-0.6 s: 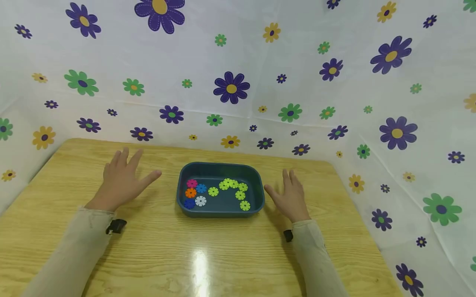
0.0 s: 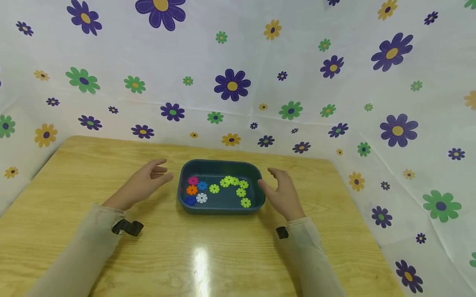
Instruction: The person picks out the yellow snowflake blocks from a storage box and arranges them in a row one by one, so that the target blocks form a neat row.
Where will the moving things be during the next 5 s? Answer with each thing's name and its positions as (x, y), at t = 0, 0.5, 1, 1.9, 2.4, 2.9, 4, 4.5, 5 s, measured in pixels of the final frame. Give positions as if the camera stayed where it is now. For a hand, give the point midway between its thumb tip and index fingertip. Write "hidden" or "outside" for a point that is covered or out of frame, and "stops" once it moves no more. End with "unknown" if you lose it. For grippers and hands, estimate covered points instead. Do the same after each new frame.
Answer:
yellow snowflake block: (214, 189) (214, 189) (214, 189) (213, 189) (213, 188) (216, 189) (278, 190) stops
left hand: (173, 166) (186, 177) (188, 178) (186, 177) (186, 178) (187, 178) (188, 183) (187, 180) (187, 179)
right hand: (264, 174) (242, 170) (218, 170) (216, 186) (215, 187) (217, 185) (278, 185) (279, 187) (277, 182)

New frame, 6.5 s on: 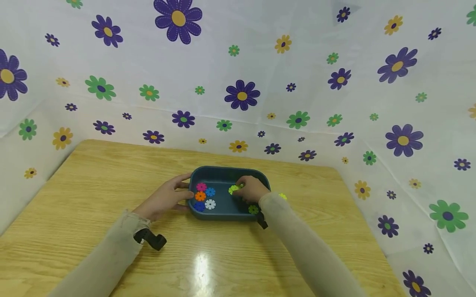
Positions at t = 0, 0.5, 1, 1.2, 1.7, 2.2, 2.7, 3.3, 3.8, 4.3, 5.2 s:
yellow snowflake block: (235, 188) (231, 191) (236, 182) (252, 178) (291, 191) (291, 198) stops
right hand: (236, 190) (235, 192) (242, 184) (257, 180) (294, 189) (295, 197) (293, 197) (289, 188) (257, 180) (237, 187) (230, 192)

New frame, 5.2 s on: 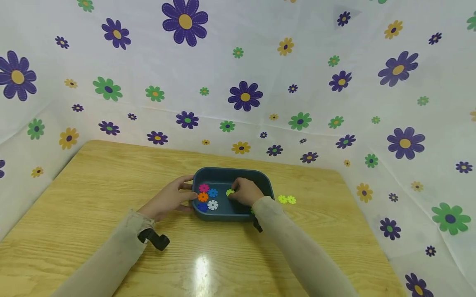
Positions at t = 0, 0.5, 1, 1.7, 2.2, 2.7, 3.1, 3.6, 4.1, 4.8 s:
yellow snowflake block: (231, 193) (230, 196) (246, 188) (298, 194) (302, 199) stops
right hand: (232, 192) (233, 191) (249, 185) (298, 191) (304, 197) (300, 198) (300, 199) (300, 199) (301, 196) (254, 182)

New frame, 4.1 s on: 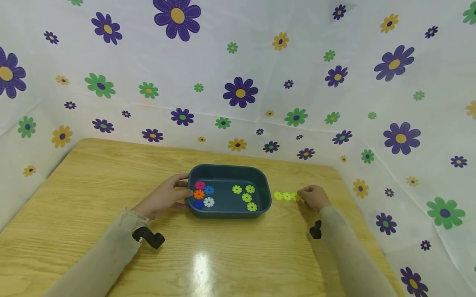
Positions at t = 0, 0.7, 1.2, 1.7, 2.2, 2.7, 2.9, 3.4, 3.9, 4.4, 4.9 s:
yellow snowflake block: (237, 189) (237, 189) (237, 189) (237, 191) (233, 189) (268, 180) (290, 183) (307, 196) stops
right hand: (298, 192) (250, 179) (238, 188) (239, 190) (238, 185) (272, 179) (291, 181) (308, 195) (304, 197) (305, 194) (279, 184)

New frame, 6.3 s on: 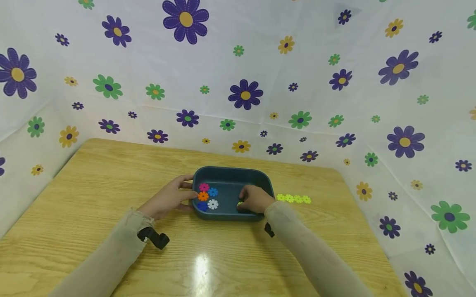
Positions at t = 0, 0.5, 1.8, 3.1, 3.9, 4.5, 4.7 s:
yellow snowflake block: (241, 205) (236, 205) (311, 194) (313, 200) stops
yellow snowflake block: (255, 192) (255, 192) (255, 192) (255, 192) (255, 192) (247, 191) (245, 191)
right hand: (240, 203) (236, 202) (311, 191) (314, 198) (257, 181) (244, 187) (243, 191)

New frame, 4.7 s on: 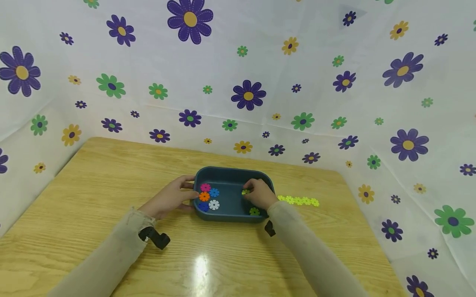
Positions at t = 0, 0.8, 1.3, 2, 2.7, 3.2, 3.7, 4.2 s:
yellow snowflake block: (246, 192) (238, 199) (244, 192) (319, 193) (322, 201) stops
right hand: (244, 192) (240, 195) (246, 188) (317, 190) (321, 199) (321, 200) (321, 200) (320, 196)

